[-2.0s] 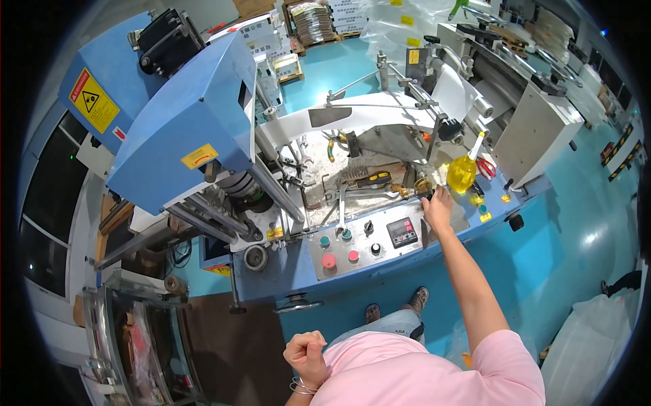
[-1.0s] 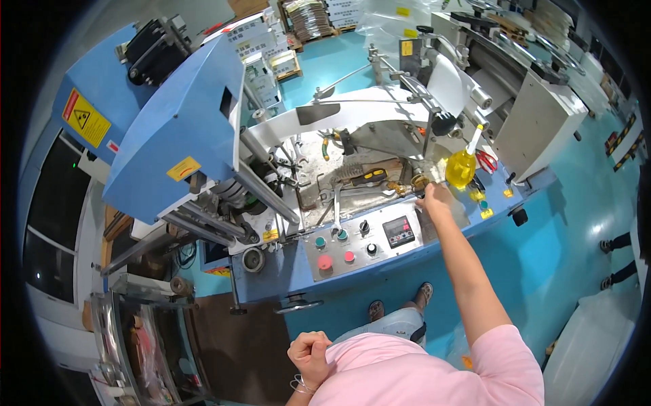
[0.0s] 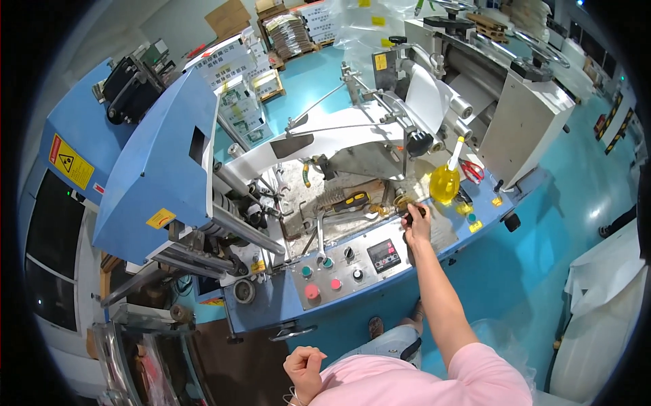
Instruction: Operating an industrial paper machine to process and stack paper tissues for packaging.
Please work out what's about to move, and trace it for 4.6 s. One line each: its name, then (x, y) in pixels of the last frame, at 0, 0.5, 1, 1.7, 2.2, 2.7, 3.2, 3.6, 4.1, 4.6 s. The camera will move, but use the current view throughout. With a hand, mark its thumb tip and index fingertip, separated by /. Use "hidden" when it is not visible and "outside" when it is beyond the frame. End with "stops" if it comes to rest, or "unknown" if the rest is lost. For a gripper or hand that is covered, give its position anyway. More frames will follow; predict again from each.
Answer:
black adjustment knob on brass shaft: (415, 213) (415, 217) (413, 217) (415, 237) (413, 230) (414, 232) (413, 223) stops
left hand: (320, 353)/(322, 358) (336, 340)/(339, 345) (357, 246)/(358, 254) (336, 116)/(343, 104) (348, 123)/(351, 123) (344, 129)/(344, 129) (328, 82)/(324, 82) (376, 240)/(378, 228) (351, 263)/(354, 257) (366, 276)/(367, 267)
right hand: (413, 205)/(420, 205) (412, 209)/(420, 209) (410, 210)/(416, 206) (406, 231)/(411, 229) (405, 234)/(411, 228) (404, 233)/(409, 229) (402, 222)/(409, 221) (399, 224)/(411, 216) stops

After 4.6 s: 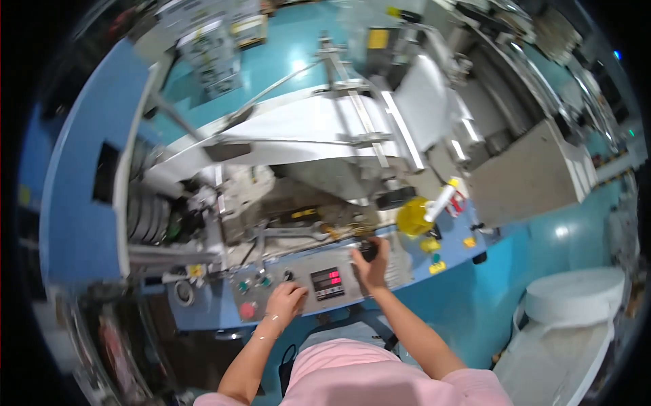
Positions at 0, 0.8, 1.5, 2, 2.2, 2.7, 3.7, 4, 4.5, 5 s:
right hand: (358, 251)/(374, 241) (360, 246)/(370, 235) (362, 247)/(371, 238) (366, 242)/(377, 234) (364, 243)/(378, 237) (363, 246)/(375, 237) (377, 241)/(381, 236) (366, 246)/(375, 239) (361, 246)/(385, 235) (370, 238)/(384, 229)

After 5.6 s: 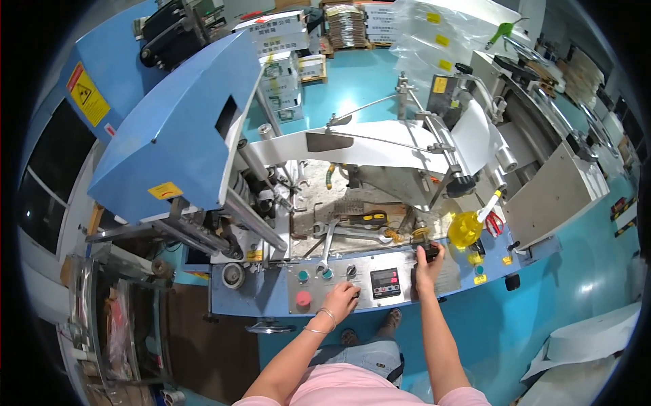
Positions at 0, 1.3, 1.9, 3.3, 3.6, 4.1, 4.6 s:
left hand: (358, 300)/(360, 291) (360, 299)/(357, 293) (351, 179)/(350, 167) (354, 100)/(360, 92) (389, 89)/(389, 84) (360, 257)/(368, 245) (335, 360)/(340, 346)
right hand: (420, 250)/(434, 244) (409, 264)/(424, 253) (409, 267)/(424, 256) (398, 262)/(414, 252) (399, 249)/(412, 241) (401, 246)/(414, 235) (410, 261)/(431, 249)

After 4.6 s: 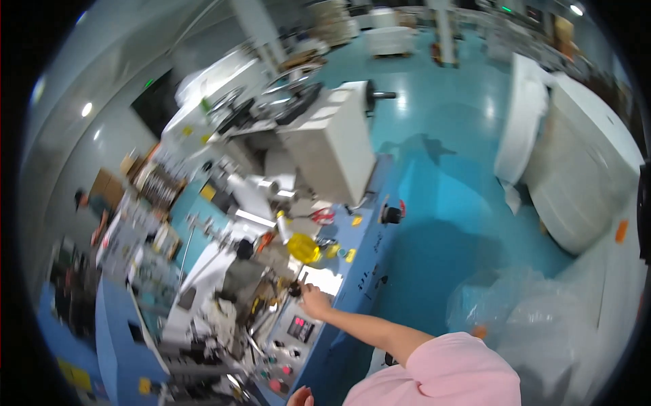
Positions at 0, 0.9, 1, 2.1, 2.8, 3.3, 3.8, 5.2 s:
left hand: (316, 398)/(310, 388) outside outside outside outside outside outside outside
right hand: (305, 302)/(307, 282) (405, 385)/(419, 383) (402, 394)/(417, 391) outside outside outside outside outside

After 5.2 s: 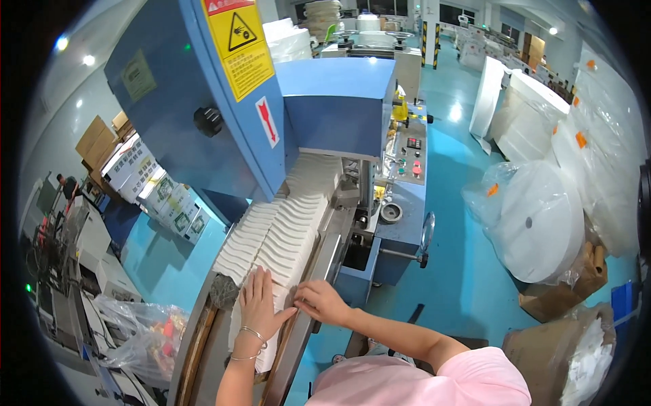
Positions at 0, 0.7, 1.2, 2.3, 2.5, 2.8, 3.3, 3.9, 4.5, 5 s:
left hand: (296, 313)/(271, 274) (315, 347)/(298, 326) (325, 338)/(315, 323) (324, 337)/(317, 325) (305, 344)/(297, 327) (285, 281)/(267, 251) (260, 267)/(248, 239) unknown
right hand: (302, 304)/(303, 298) (306, 311)/(305, 306) (303, 310)/(304, 306) (304, 311)/(302, 306) (303, 306)/(301, 296) (280, 268)/(278, 243) (277, 247)/(276, 241) (260, 214)/(263, 213) (253, 235)/(264, 227) (258, 243)/(260, 229)

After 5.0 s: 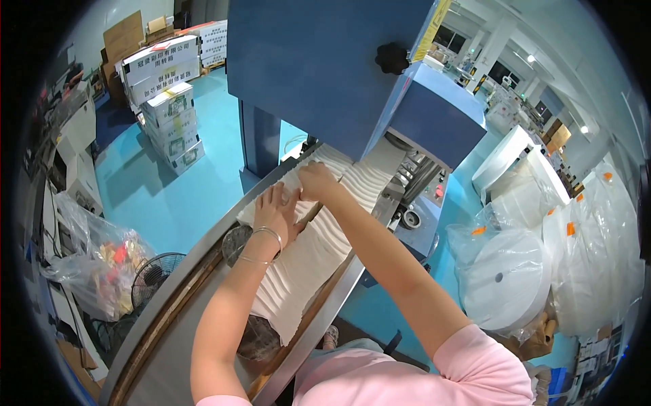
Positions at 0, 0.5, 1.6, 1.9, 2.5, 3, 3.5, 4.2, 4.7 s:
small bunch of folded white tissues: (299, 185) (296, 163) hidden hidden hidden hidden hidden hidden hidden
left hand: (302, 224)/(300, 187) (303, 223)/(297, 192) (305, 245)/(304, 219) (301, 288)/(309, 254) (320, 314)/(328, 277) (326, 316)/(332, 281) (326, 317)/(332, 282) (329, 302)/(333, 259) (330, 300)/(332, 257)
right hand: (302, 195)/(309, 182) (307, 187)/(323, 160) outside (402, 339)/(401, 335) (362, 237)/(362, 234) (370, 222)/(369, 218) (370, 229)/(366, 220) (363, 244)/(362, 226) (358, 246)/(360, 226)

